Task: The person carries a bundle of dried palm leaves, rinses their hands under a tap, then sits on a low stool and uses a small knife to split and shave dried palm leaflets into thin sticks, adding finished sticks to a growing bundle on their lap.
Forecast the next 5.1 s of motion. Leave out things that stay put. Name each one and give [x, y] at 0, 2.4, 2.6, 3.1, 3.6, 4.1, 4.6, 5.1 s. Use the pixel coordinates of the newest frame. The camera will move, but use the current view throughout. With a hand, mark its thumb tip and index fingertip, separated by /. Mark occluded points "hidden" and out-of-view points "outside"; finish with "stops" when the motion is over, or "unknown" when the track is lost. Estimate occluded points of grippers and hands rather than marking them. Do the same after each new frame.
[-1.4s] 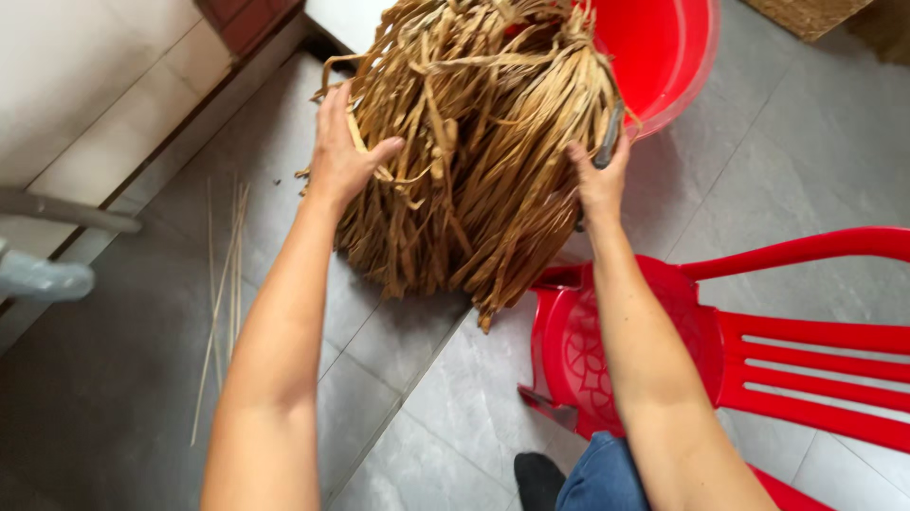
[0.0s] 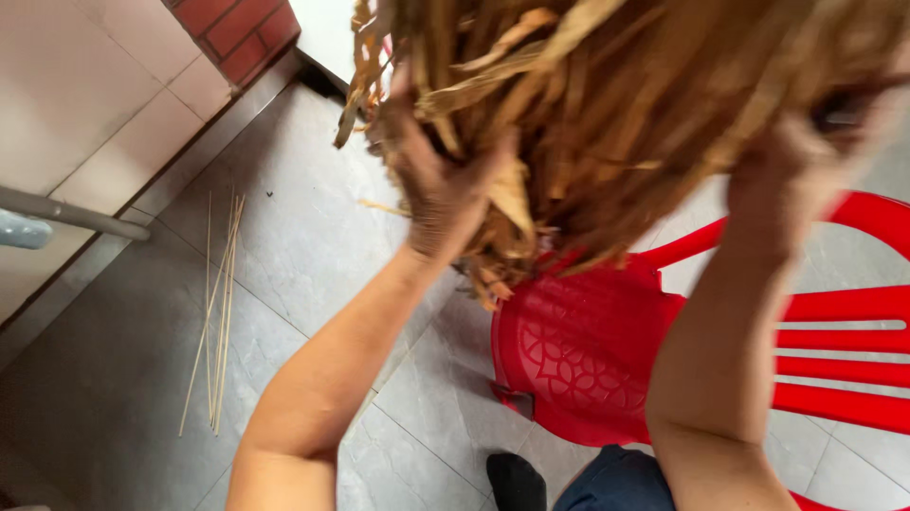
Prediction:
large bundle of dried palm leaves: [611, 92] [477, 209] stops
small black-handled knife: [839, 111] [464, 284] [472, 299] [526, 348] [556, 353] [561, 357] [548, 350] [531, 342]
bunch of long thin sticks: [219, 305] [219, 305] [219, 305] [220, 296] [196, 267] [188, 274] stops
left hand: [509, 126]/[417, 67] [113, 295]/[33, 286] [268, 354]/[222, 343] [246, 358]/[240, 358] [200, 326]/[182, 315] [233, 320]/[219, 305] [134, 256]/[149, 240] [150, 225]/[130, 208]
right hand: [771, 105]/[863, 39] [452, 309]/[442, 279] [460, 323]/[446, 293] [510, 369]/[497, 336] [541, 371]/[528, 337] [546, 374]/[532, 340] [533, 368]/[521, 331] [523, 362]/[504, 327]

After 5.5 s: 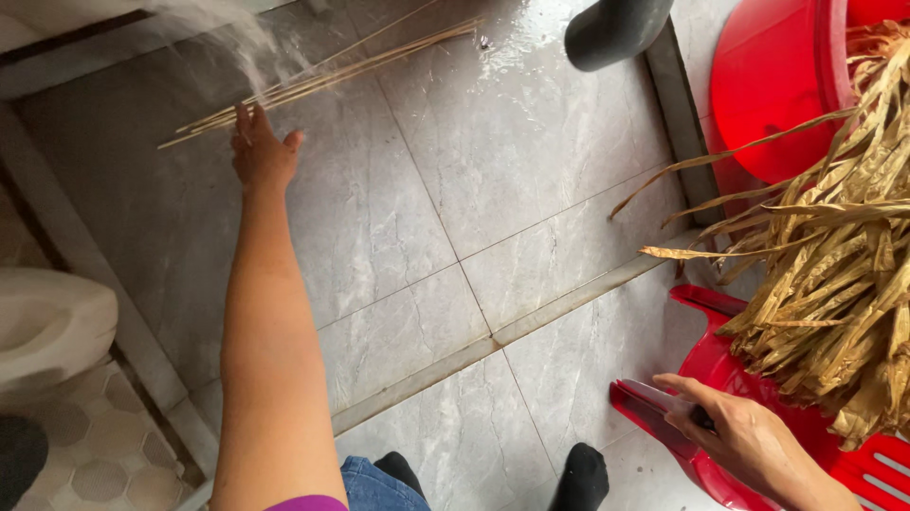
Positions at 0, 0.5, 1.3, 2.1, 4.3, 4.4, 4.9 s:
small black-handled knife: [687, 409] [703, 447] [652, 350] [663, 361] [540, 406] [554, 436] outside
bunch of long thin sticks: [321, 81] [323, 101] [261, 113] [301, 45] [359, 73] [359, 73] hidden
left hand: [302, 128]/[255, 98] [286, 133]/[267, 112] [265, 245]/[272, 247] [227, 83]/[243, 56] unknown
right hand: [665, 419]/[658, 373] [686, 455]/[682, 409] [640, 364]/[630, 316] [650, 376]/[640, 329] [526, 427]/[514, 411] [533, 443]/[516, 420] outside

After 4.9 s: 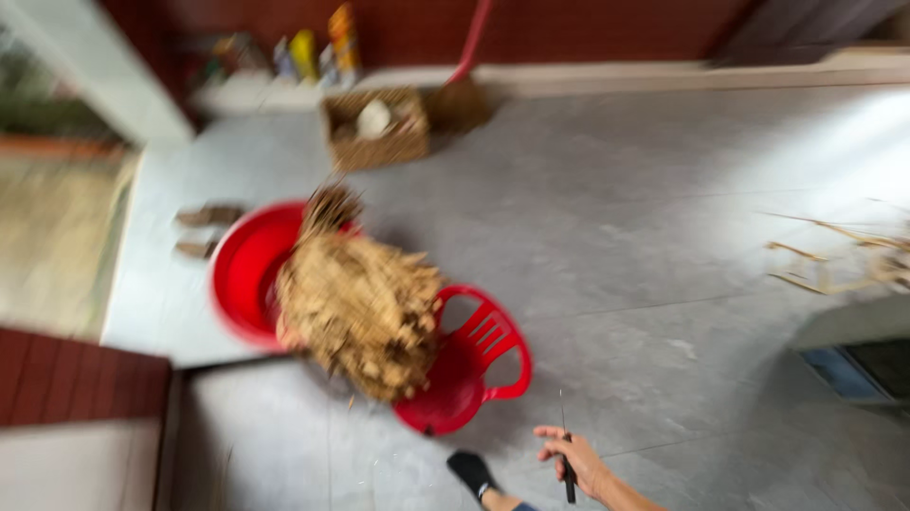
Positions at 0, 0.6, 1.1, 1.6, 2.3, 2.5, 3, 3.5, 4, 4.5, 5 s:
small black-handled knife: [566, 447] outside outside outside outside outside outside outside outside outside outside
left hand: [300, 485]/[283, 475] [501, 463]/[495, 429] [645, 478]/[644, 436] [711, 387]/[713, 361] [804, 213]/[794, 194] [777, 212]/[768, 196] [803, 165]/[783, 152] [882, 83]/[869, 83] outside outside outside
right hand: [541, 440]/[529, 427] outside outside outside/[894, 414] outside outside outside outside outside outside outside

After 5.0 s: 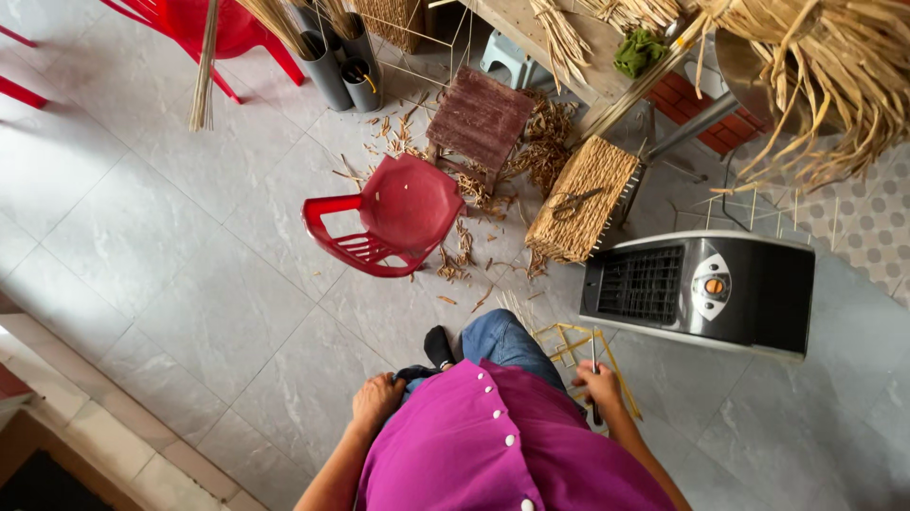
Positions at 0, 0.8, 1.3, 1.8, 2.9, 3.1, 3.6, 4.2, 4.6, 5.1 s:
small black-handled knife: [594, 372] [671, 204] [650, 197] [604, 132] [460, 178] hidden hidden hidden [527, 188] [554, 200]
small dark red plastic chair: [398, 213] [384, 219] [383, 252] [387, 267] [433, 217] [429, 238] [433, 241] [448, 217] [463, 218] [463, 218]
square reddish-brown wooden stool: [479, 119] [479, 119] [479, 119] [479, 119] [479, 119] [479, 119] [479, 119] [479, 119] [496, 132] [493, 130]
left hand: [409, 368]/[400, 372] [367, 255]/[351, 254] [384, 304]/[366, 307] [387, 320]/[342, 352] [393, 133]/[390, 128] [398, 138]/[394, 132] [391, 130]/[394, 127] [410, 98]/[412, 97] [437, 102]/[434, 101] [427, 111]/[427, 106]
right hand: [565, 347]/[566, 340] [634, 195]/[635, 193] [614, 197]/[616, 195] [576, 137]/[574, 137] [454, 175]/[448, 176] [443, 209]/[446, 204] [444, 231]/[442, 227] [443, 199]/[443, 190] [522, 166]/[519, 165] [549, 184]/[547, 179]

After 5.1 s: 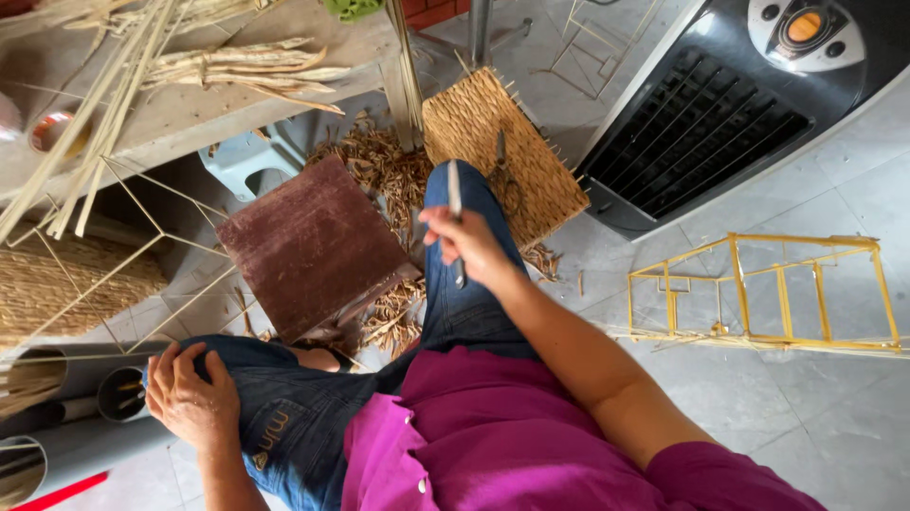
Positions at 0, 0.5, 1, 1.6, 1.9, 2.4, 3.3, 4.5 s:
small black-handled knife: [456, 221] [488, 203] [471, 221] [399, 190] [392, 207] [403, 225] [379, 210] [273, 368]
single thin pale strip: hidden hidden hidden hidden hidden [77, 159] outside [235, 397]
left hand: [211, 347]/[202, 344] [217, 333]/[212, 330] [219, 342]/[211, 336] [138, 291]/[134, 286] [53, 209]/[50, 213] [31, 189]/[29, 189] outside [170, 450]/[142, 424]
right hand: [430, 217]/[420, 216] [467, 215]/[474, 202] [471, 238]/[468, 234] [382, 180]/[374, 190] [372, 211]/[370, 215] [388, 231]/[387, 234] [360, 216]/[357, 217] [260, 399]/[261, 401]

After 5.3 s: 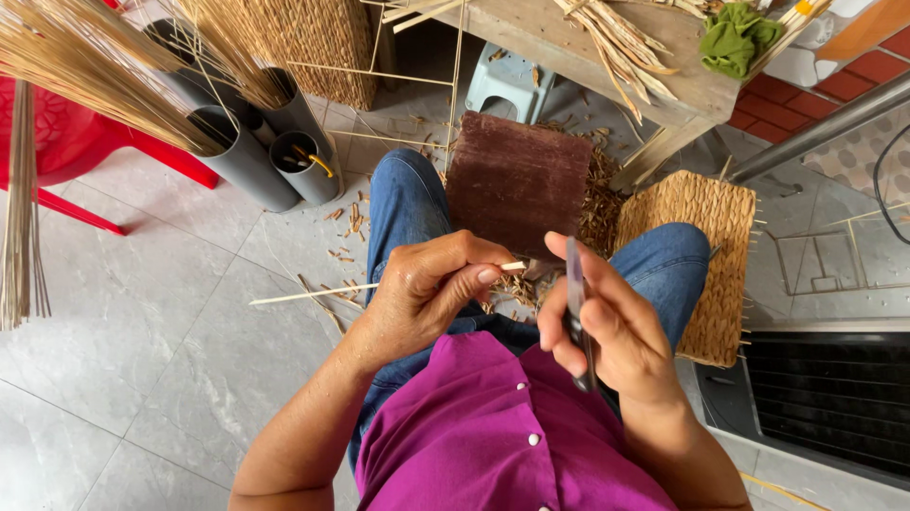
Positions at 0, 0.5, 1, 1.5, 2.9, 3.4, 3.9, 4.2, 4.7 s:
small black-handled knife: [576, 312] [551, 339] [549, 347] [551, 347] [541, 349] [532, 349] [523, 342] stops
single thin pale strip: [387, 284] [404, 272] [398, 268] [406, 258] [389, 267] [377, 267] [372, 268] [380, 275] [381, 276]
left hand: [497, 272]/[510, 263] [505, 297]/[516, 284] [502, 304]/[508, 299] [501, 309]/[501, 306] [499, 320]/[505, 315] [494, 321]/[501, 316] [487, 317]/[492, 312] [490, 312]/[494, 310] [493, 309]/[496, 305]
right hand: [597, 305]/[559, 252] [573, 330]/[523, 280] [567, 340]/[521, 292] [566, 345]/[524, 298] [555, 343]/[517, 317] [547, 340]/[514, 317] [538, 335]/[505, 309] [535, 330]/[502, 304] [537, 325]/[506, 299]

